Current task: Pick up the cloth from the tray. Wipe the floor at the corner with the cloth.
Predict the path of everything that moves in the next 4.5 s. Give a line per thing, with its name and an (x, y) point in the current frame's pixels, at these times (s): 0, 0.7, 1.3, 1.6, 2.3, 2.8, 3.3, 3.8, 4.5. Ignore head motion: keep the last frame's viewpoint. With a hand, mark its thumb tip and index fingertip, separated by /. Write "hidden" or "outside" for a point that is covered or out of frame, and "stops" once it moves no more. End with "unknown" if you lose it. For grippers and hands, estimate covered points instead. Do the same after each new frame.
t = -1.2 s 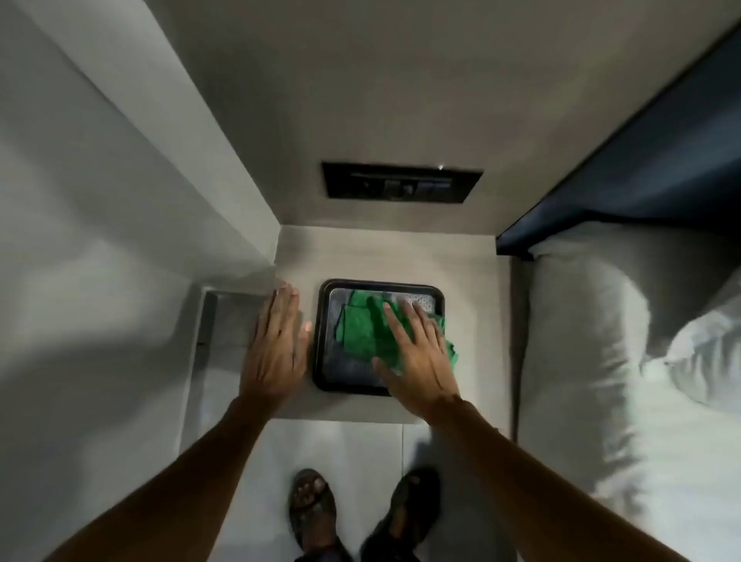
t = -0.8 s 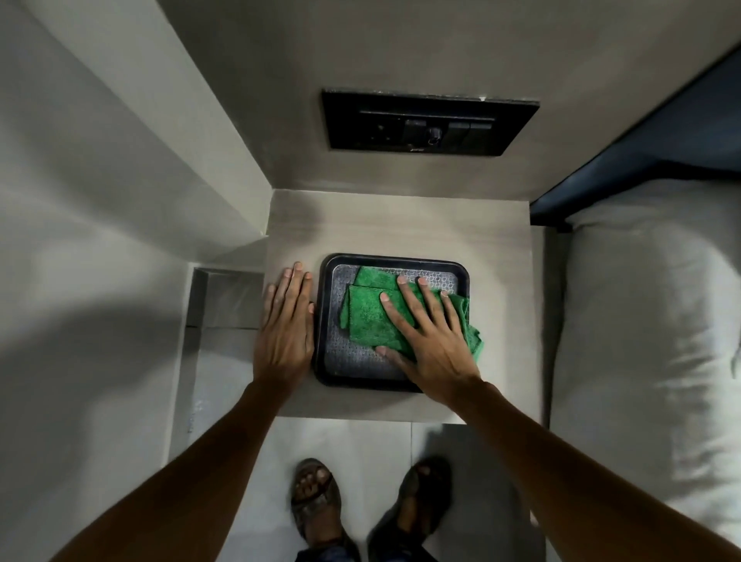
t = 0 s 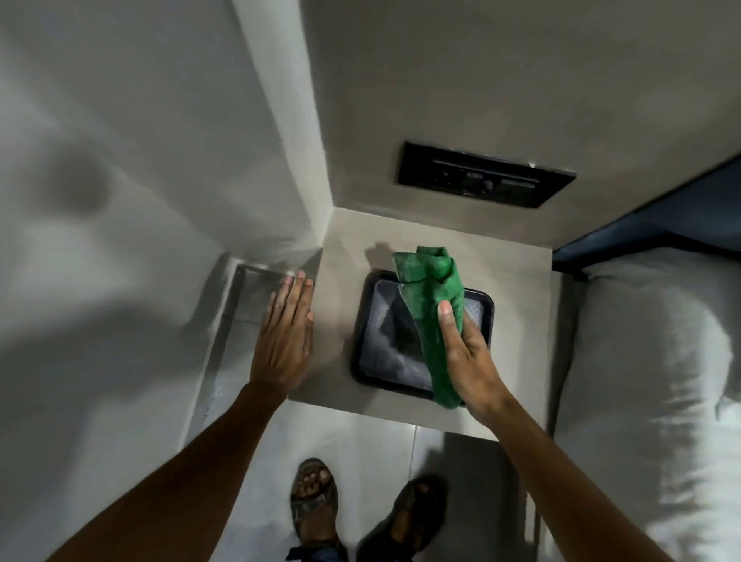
green cloth: (434, 315) (188, 385) (228, 419) (222, 418) (233, 386) (231, 387) (221, 413) (238, 377) (236, 379)
left hand: (306, 313)/(303, 279) (189, 466)/(165, 446) (214, 479)/(195, 475) (218, 481)/(195, 477) (219, 484)/(193, 477) (215, 488)/(191, 483) stops
right hand: (441, 307)/(422, 295) (194, 393)/(187, 381) (230, 439)/(206, 432) (225, 437)/(203, 433) (223, 418)/(218, 401) (229, 412)/(216, 402) (216, 444)/(205, 434) (228, 397)/(221, 383) (228, 399)/(220, 388)

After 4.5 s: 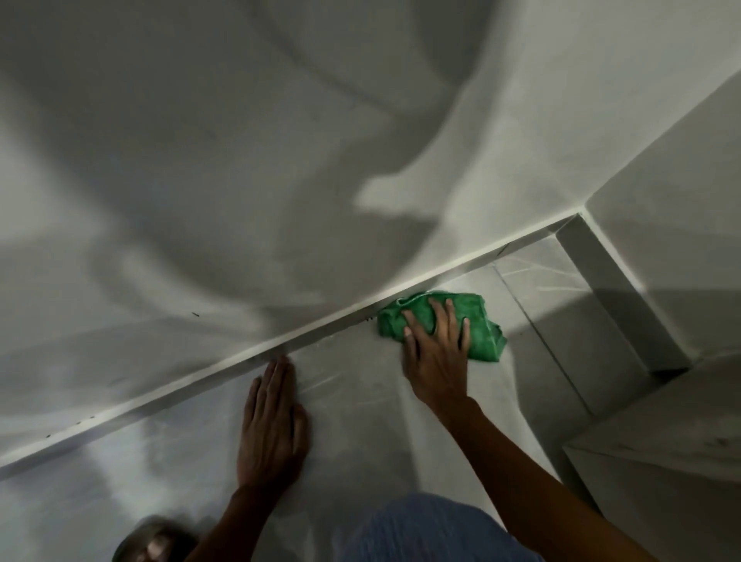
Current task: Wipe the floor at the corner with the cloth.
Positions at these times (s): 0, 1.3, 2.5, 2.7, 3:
green cloth: (442, 323) (400, 331) (382, 339) (378, 351) (385, 378)
right hand: (411, 332)/(410, 312) (353, 358)/(356, 336) (341, 373)/(339, 343) (341, 388)/(336, 357) (347, 423)/(344, 385)

